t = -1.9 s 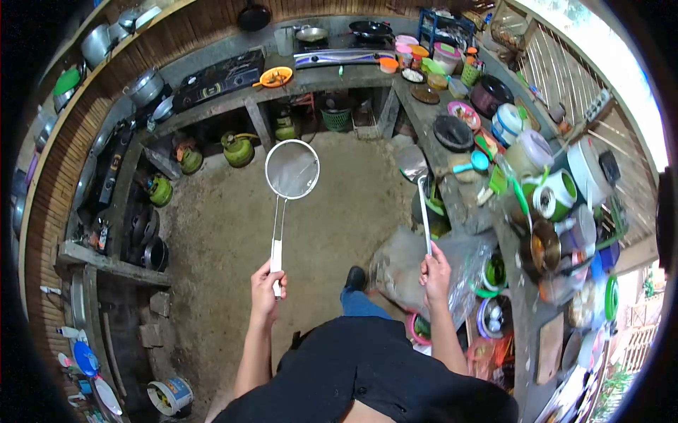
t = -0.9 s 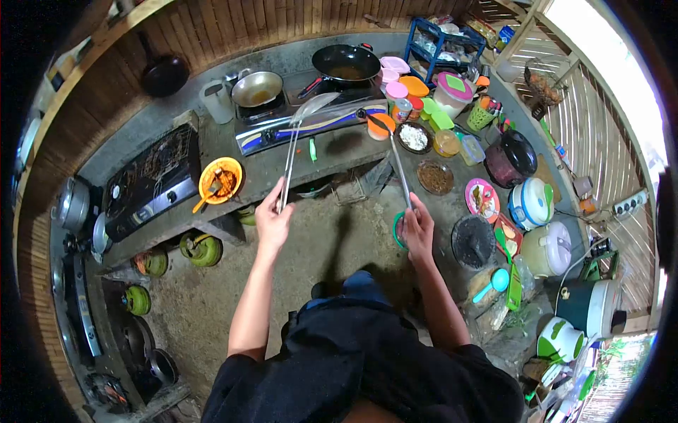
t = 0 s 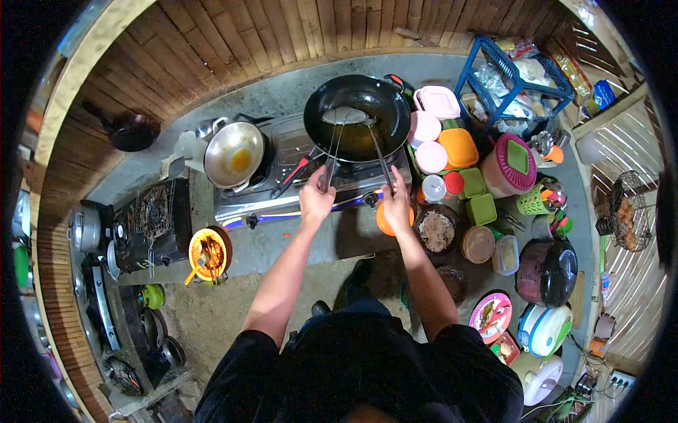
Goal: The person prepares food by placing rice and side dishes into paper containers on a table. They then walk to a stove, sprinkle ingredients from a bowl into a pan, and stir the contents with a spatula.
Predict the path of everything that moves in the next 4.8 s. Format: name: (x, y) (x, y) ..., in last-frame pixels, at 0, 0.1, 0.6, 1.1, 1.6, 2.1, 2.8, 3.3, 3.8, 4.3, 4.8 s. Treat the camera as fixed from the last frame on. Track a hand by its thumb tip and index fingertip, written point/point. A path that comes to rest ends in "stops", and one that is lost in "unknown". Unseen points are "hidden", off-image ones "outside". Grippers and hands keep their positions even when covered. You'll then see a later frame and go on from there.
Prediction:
left hand: (331, 187)/(324, 166) (333, 185)/(325, 167) (337, 203)/(316, 192) (293, 297)/(293, 298) (323, 355)/(323, 352) outside outside outside outside unknown
right hand: (387, 183)/(395, 165) (384, 180)/(394, 161) (410, 219)/(415, 210) (336, 381)/(337, 380) (260, 410)/(261, 408) outside outside outside outside outside outside

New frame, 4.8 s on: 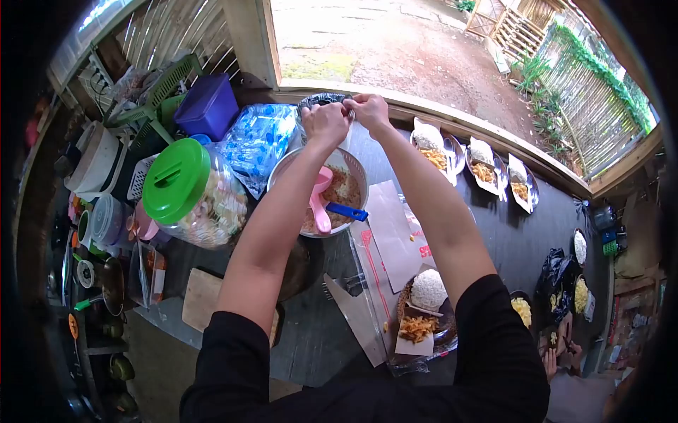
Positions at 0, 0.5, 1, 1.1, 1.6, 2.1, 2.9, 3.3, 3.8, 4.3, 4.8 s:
woven plate with rice and side dish: (427, 315) (427, 315) (427, 315) (427, 315) (427, 315) (431, 313) (442, 310) (496, 264) (510, 240) (518, 232) (519, 231)
metal fork: hidden (358, 95) (417, 284) (420, 289) (434, 310) (445, 327) stops
metal spoon: hidden (440, 74) (428, 287) (429, 292) (434, 327) (451, 298) stops
left hand: (349, 114)/(342, 112) (353, 75)/(348, 74) (435, 304)/(447, 300) (451, 324)/(454, 316) (458, 323)/(458, 321) (405, 299)/(403, 282) (415, 301)/(420, 287) (479, 256)/(481, 245) (497, 234)/(497, 226) (507, 229)/(509, 223) (507, 238)/(501, 221)
right hand: (346, 98)/(350, 99) (445, 63)/(448, 66) (436, 334)/(443, 319) (438, 341)/(442, 330) (440, 361)/(433, 357) (455, 335)/(459, 324) (469, 329)/(472, 317) (518, 280)/(519, 272) (529, 255)/(528, 249) (536, 242)/(533, 241) (549, 253)/(554, 249)

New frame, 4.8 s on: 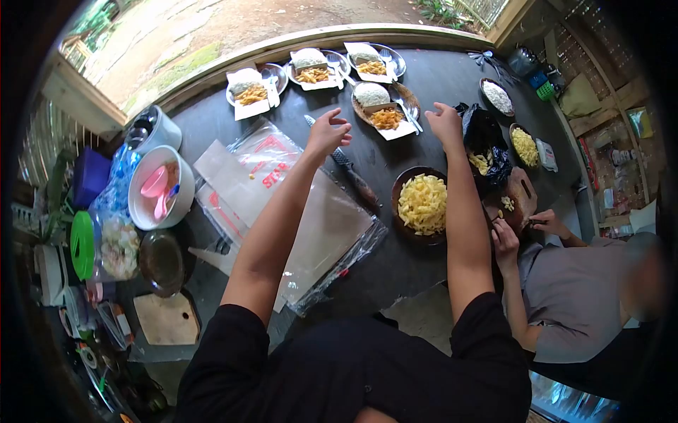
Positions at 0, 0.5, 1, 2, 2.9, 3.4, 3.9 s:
left hand: (349, 122)/(339, 108) (295, 324)/(296, 309) (284, 395)/(283, 391) outside outside outside/(147, 421) (92, 389)/(93, 388)
right hand: (428, 111)/(437, 104) (347, 334)/(343, 324) (377, 338)/(379, 336) outside/(258, 422) (157, 387)/(157, 385) (134, 376)/(136, 376) (89, 355)/(89, 353)

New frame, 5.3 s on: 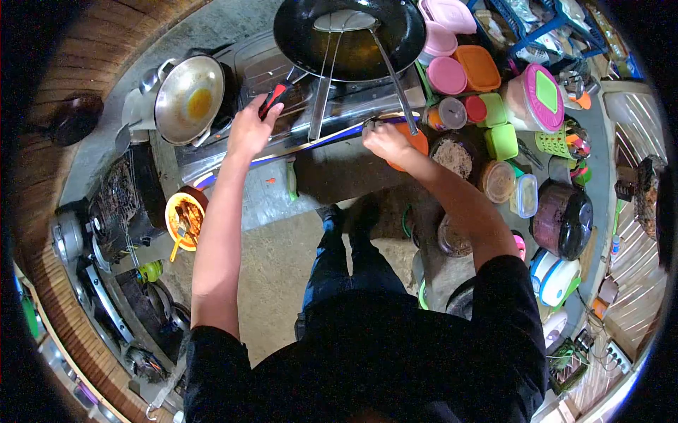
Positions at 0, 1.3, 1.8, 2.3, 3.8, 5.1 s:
brown plate of shredded white food: (453, 159) (453, 159) (452, 161) (450, 159) (433, 172) (287, 63)
red and black gas lighter: (273, 97) (274, 93) (259, 97) stops
left hand: (282, 102)/(267, 96) (282, 103)/(268, 95) (386, 184)/(379, 185) (436, 173)/(426, 164) (413, 248)/(412, 203) (243, 118)/(245, 94)
right hand: (373, 136)/(374, 129) (374, 134)/(379, 127) (451, 184)/(456, 179) (447, 193)/(447, 185) (447, 240)/(452, 179) (344, 15)/(334, 6)

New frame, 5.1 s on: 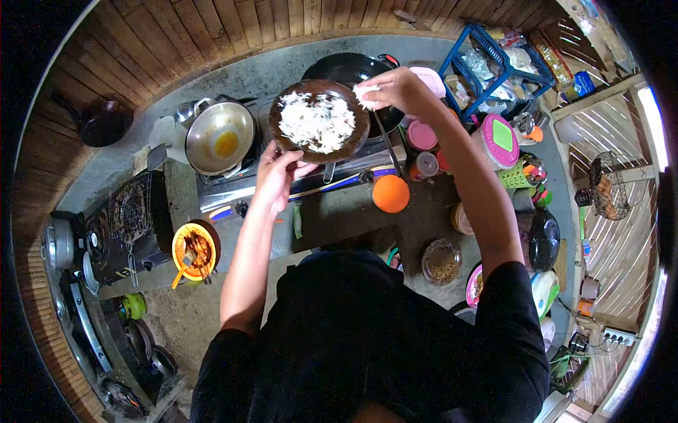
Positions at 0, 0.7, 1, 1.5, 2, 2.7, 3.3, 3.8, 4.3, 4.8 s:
brown plate of shredded white food: (319, 121) (281, 127) (313, 129) (337, 124) (296, 121) (349, 158) (413, 238) (420, 218) (412, 220) (412, 220)
clump of shredded white food: (367, 96) (356, 119) stops
left hand: (298, 150)/(298, 135) (264, 158)/(261, 143) (293, 158)/(292, 142) (322, 149)/(322, 135) (280, 148)/(278, 133) (329, 189)/(326, 169) (397, 253)/(397, 241) (409, 231)/(407, 223) (392, 240)/(391, 228) (334, 172)/(316, 150)
right hand: (366, 94)/(360, 87) (370, 103)/(367, 97) (360, 111)/(358, 103) (347, 133)/(342, 125) (359, 89)/(358, 85) (401, 157)/(403, 148) (435, 244)/(440, 240) (437, 223)/(444, 219) (429, 207)/(434, 197) (393, 165)/(401, 149)

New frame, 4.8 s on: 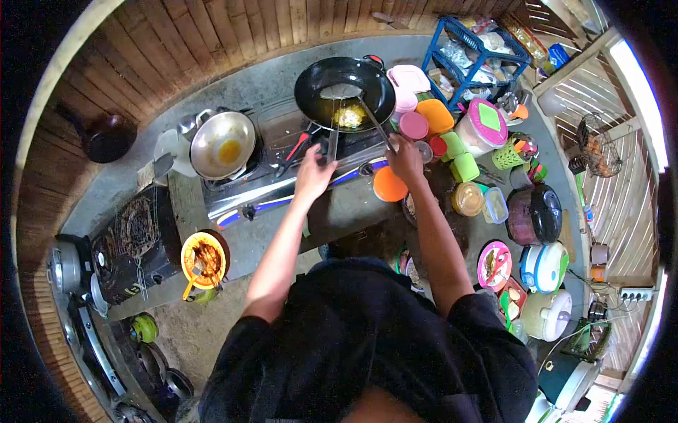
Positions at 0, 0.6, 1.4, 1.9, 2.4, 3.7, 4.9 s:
wire mesh strainer: (339, 95) (331, 87) (320, 81) (314, 83) (306, 80) (326, 93) (321, 76)
metal spatula: (372, 117) (376, 106) (393, 98) (381, 113) (389, 109) (388, 122) (391, 125)
left hand: (335, 160)/(317, 143) (326, 134)/(322, 132) (309, 143)/(308, 131) (308, 147)/(305, 134) (304, 152)/(302, 138) (343, 158)/(352, 146) (331, 147)/(340, 148)
right hand: (389, 149)/(394, 134) (397, 139)/(397, 125) (412, 140)/(413, 123) (411, 152)/(408, 134) (416, 155)/(417, 137) (424, 168)/(421, 150) (419, 160)/(417, 145)

